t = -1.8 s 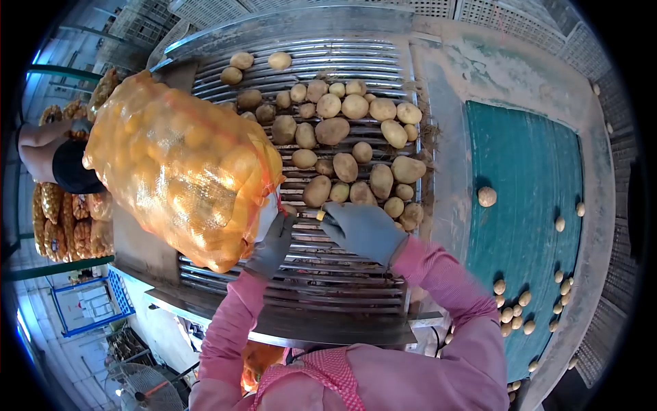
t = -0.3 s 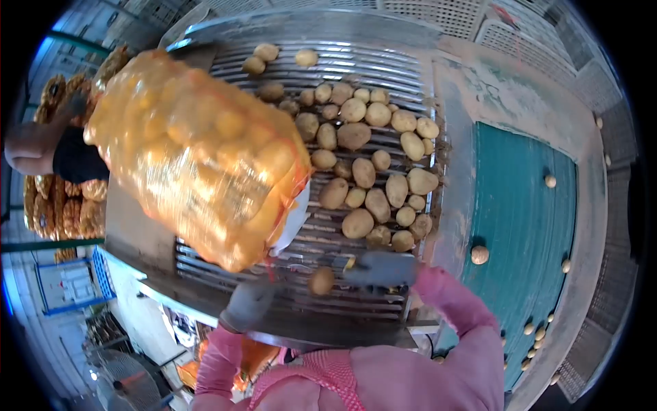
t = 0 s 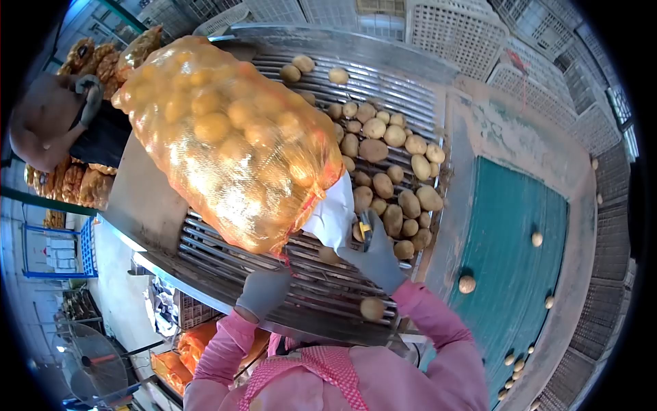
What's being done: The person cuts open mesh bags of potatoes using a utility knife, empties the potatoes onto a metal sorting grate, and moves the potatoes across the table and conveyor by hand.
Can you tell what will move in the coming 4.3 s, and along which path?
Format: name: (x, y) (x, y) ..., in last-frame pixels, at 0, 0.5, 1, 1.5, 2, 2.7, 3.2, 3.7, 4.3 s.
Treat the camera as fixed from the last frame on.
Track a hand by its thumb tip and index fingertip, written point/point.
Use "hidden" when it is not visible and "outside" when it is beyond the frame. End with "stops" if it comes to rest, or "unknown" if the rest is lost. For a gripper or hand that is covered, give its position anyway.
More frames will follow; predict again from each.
yellow and black utility knife: (364, 228) (476, 208) (265, 370) (171, 294) (178, 303) (342, 335) (375, 288) (378, 280) (388, 296)
white and green printed paper: (333, 214) (453, 177) (251, 303) (159, 311) (181, 303) stops
left hand: (286, 280)/(286, 272) (240, 316)/(224, 299) (210, 342)/(204, 310) (157, 331)/(157, 330) (132, 279)/(122, 275) (314, 216)/(336, 198) (229, 274)/(229, 257) (201, 261)/(202, 255) (160, 255)/(127, 240)
right hand: (342, 249)/(368, 214) (460, 204)/(463, 200) (243, 346)/(228, 327) (170, 301)/(172, 289) (167, 314)/(176, 298) (323, 349)/(317, 335) (363, 302)/(355, 295) (357, 286)/(354, 285) (374, 291)/(378, 281)

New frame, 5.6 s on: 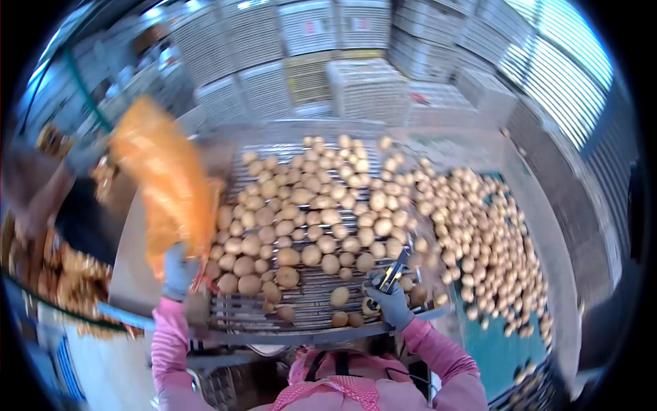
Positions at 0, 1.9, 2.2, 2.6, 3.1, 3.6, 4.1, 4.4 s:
yellow and black utility knife: (389, 278) outside outside (258, 402) (289, 382) (411, 297) (488, 294) (486, 291)
orange mesh potato bag: (172, 190) outside outside outside outside hidden hidden hidden
large oblong potato: hidden hidden hidden hidden (349, 253) (349, 253) (404, 238) (461, 222)
left hand: (193, 254)/(191, 251) outside outside outside outside (265, 305)/(241, 268) (391, 272)/(385, 234) (439, 250)/(436, 230)
right hand: (368, 288)/(372, 283) outside outside outside/(264, 407) (290, 399)/(286, 391) (395, 323)/(385, 311) (475, 301)/(470, 293) (472, 297)/(468, 290)

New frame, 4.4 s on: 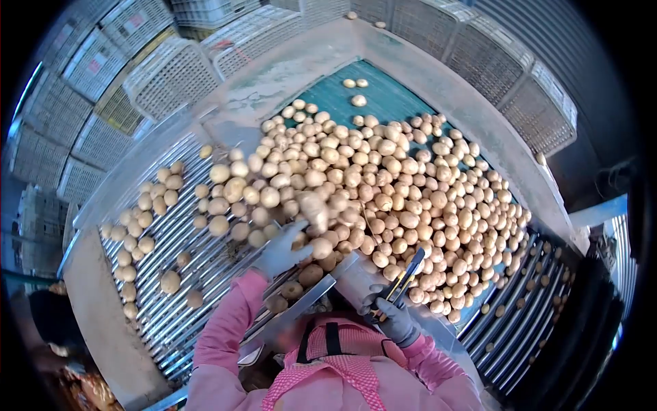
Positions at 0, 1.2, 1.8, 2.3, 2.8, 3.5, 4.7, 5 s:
yellow and black utility knife: (400, 283) (187, 312) (182, 321) (184, 320) (217, 287) (211, 226) (148, 270) (153, 258)
red tie string: hidden hidden hidden (123, 352) (123, 352) (164, 269) (174, 289) (173, 293)
large oblong potato: (313, 211) hidden hidden hidden (308, 256) (308, 256) hidden hidden
left hand: (309, 249)/(296, 219) (181, 367)/(173, 365) (188, 375)/(181, 369) (192, 369)/(183, 365) (178, 345)/(166, 335) (148, 276)/(150, 274) (162, 289)/(160, 285) (161, 293)/(158, 287)
right hand: (379, 302)/(373, 288) (198, 328)/(204, 334) (189, 332)/(194, 339) (195, 338)/(198, 343) (225, 312)/(220, 306) (218, 246)/(217, 249) (152, 264)/(150, 258) (159, 251)/(156, 244)

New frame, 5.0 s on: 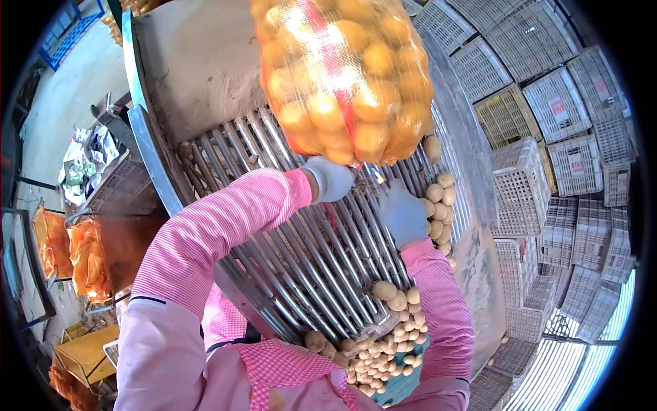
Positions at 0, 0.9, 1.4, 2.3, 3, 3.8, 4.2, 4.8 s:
yellow and black utility knife: (380, 179) (360, 203) (356, 192) (342, 253) (284, 300) (160, 204) (168, 204) (261, 328)
red tie string: (331, 211) (294, 219) (288, 215) (267, 200) (107, 220) hidden hidden hidden
left hand: (331, 183)/(339, 174) (320, 198)/(319, 191) (315, 198)/(312, 192) (360, 261)/(352, 260) (89, 217)/(101, 218) (113, 262)/(101, 244) (129, 263)/(128, 255) (113, 220)/(117, 213)
right hand: (389, 199)/(399, 197) (361, 213)/(366, 216) (353, 204)/(354, 207) (342, 273)/(336, 277) (276, 314)/(274, 307) (155, 210)/(161, 210) (153, 215)/(167, 213) (240, 324)/(243, 311)

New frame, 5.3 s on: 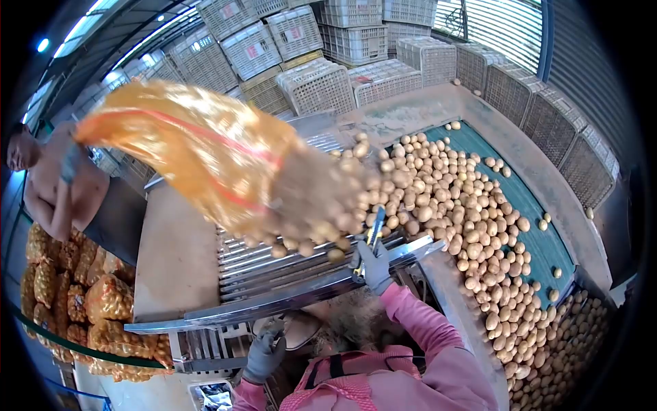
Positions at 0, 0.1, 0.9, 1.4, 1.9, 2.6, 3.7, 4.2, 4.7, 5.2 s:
yellow and black utility knife: (371, 241) (374, 237) (376, 224) (368, 215) (349, 205) (323, 192) hidden (269, 335) (275, 325) (279, 276)
orange mesh potato bag: (195, 149) (195, 149) (284, 177) (290, 176) (248, 184) (305, 202) (268, 346) (298, 392) (319, 390) (302, 389)
left hand: (282, 342)/(279, 326) (279, 333)/(278, 318) (220, 211)/(207, 180) (239, 202)/(236, 193) (252, 277)/(254, 260) (312, 219)/(299, 206) (307, 336)/(285, 335) (317, 391)/(316, 392) (319, 393)/(316, 394) (306, 397)/(303, 398)
right hand: (358, 244)/(356, 240) (363, 240)/(362, 236) (365, 226)/(365, 222) (357, 215)/(359, 213) (271, 223)/(259, 203) (326, 201)/(314, 207) (282, 343)/(285, 346) (266, 345)/(273, 345) (274, 335)/(278, 332) (286, 284)/(282, 286)

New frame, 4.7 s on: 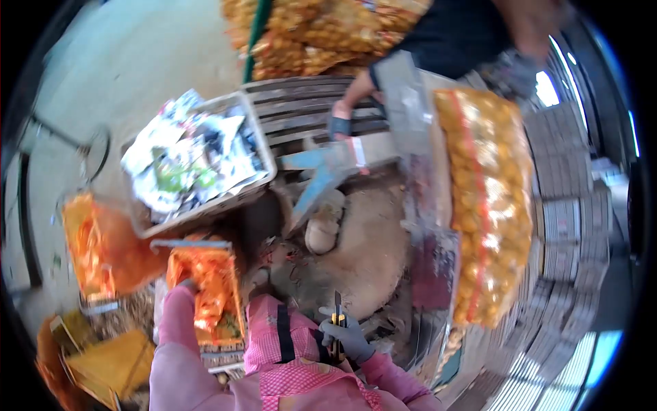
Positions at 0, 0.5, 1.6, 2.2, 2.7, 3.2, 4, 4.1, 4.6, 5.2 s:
yellow and black utility knife: (338, 324) (407, 344) (470, 320) (477, 326) (474, 311) (464, 315) (469, 347) (462, 349) (437, 343) (360, 314)
red tie string: hidden hidden (481, 315) (464, 301) (459, 303) (459, 316) (451, 371) (400, 372) hidden hidden
left hand: (201, 286)/(196, 277) (198, 289)/(195, 279) (475, 330)/(472, 321) (459, 312)/(457, 310) (454, 314)/(455, 310) (455, 327)/(453, 324) (451, 365)/(446, 361) (411, 366)/(399, 359) (219, 318)/(194, 306) (225, 265)/(224, 262)
right hand: (324, 326)/(321, 315) (402, 364)/(395, 348) (466, 330)/(464, 321) (475, 332)/(477, 324) (475, 316)/(473, 313) (466, 319)/(463, 315) (464, 350)/(461, 349) (457, 352)/(454, 351) (428, 346)/(424, 347) (352, 322)/(352, 323)

